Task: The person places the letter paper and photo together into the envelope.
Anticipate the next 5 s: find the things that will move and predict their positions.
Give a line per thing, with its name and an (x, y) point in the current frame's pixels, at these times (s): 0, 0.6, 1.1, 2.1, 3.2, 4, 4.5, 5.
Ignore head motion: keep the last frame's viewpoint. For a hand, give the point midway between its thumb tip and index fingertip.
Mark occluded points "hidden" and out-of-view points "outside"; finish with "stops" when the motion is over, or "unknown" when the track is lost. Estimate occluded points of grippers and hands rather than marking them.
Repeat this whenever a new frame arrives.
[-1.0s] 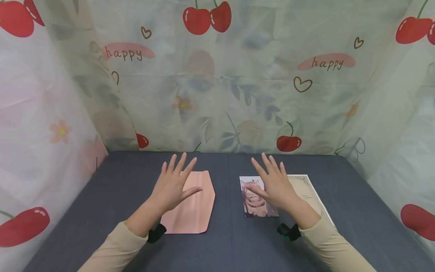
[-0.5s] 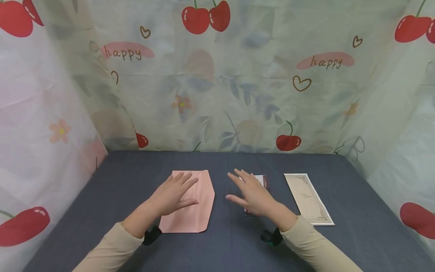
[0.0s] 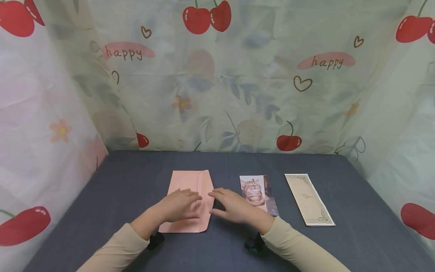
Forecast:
left hand: (202, 204) (203, 208) (199, 213) (194, 212) (194, 212) unknown
right hand: (210, 199) (205, 205) (205, 210) (206, 209) (245, 190) (270, 188) (270, 191) (269, 192)

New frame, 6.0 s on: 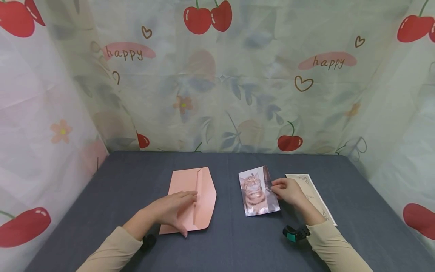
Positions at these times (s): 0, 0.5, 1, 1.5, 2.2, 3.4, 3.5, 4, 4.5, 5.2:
cat photo: (259, 191) (257, 189) (254, 188) (248, 187) (239, 187) (228, 191) (227, 191) (223, 192) (219, 192) (213, 193)
right hand: (270, 186) (269, 183) (265, 181) (260, 180) (252, 180) (240, 183) (239, 183) (236, 184) (231, 184) (225, 184)

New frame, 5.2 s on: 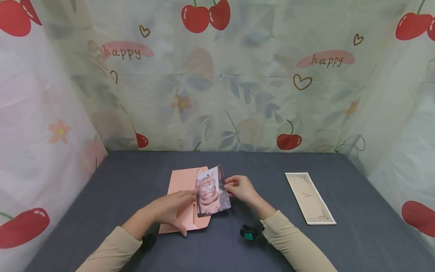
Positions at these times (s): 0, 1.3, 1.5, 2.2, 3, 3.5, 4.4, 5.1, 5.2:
cat photo: (212, 192) (202, 193) (201, 193) (200, 194) stops
right hand: (224, 183) (215, 184) (213, 185) (210, 186) (208, 187) (206, 187) (202, 189) stops

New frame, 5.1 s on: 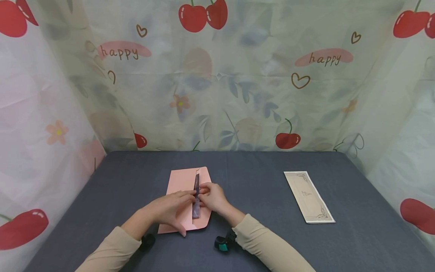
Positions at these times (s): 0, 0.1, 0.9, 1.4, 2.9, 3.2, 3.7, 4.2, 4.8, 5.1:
right hand: (200, 189) (199, 189) (198, 190) (197, 191) (226, 187) (242, 185) (275, 181) (307, 181) (313, 187) (312, 189)

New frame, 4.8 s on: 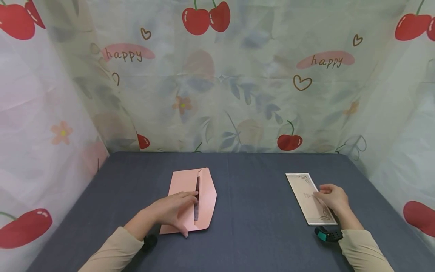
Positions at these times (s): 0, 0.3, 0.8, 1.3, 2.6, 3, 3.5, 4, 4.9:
cream letter paper with ornate border: (311, 199) (311, 199) (310, 199) (310, 198) (305, 194) (298, 191) (289, 189) (281, 188) (269, 188)
right hand: (315, 189) (314, 191) (314, 193) (314, 194) (310, 184) (304, 179) (295, 177) (287, 175) (275, 175)

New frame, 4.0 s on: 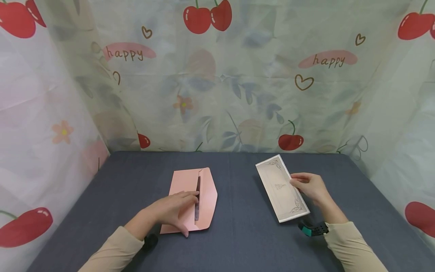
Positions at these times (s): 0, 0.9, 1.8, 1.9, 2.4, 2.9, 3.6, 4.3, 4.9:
cream letter paper with ornate border: (282, 188) (270, 188) (259, 189) (259, 189) (253, 191) (246, 191) (237, 192) (232, 192) (228, 193)
right hand: (288, 175) (276, 175) (267, 177) (266, 178) (260, 179) (254, 180) (245, 179) (240, 180) (237, 181)

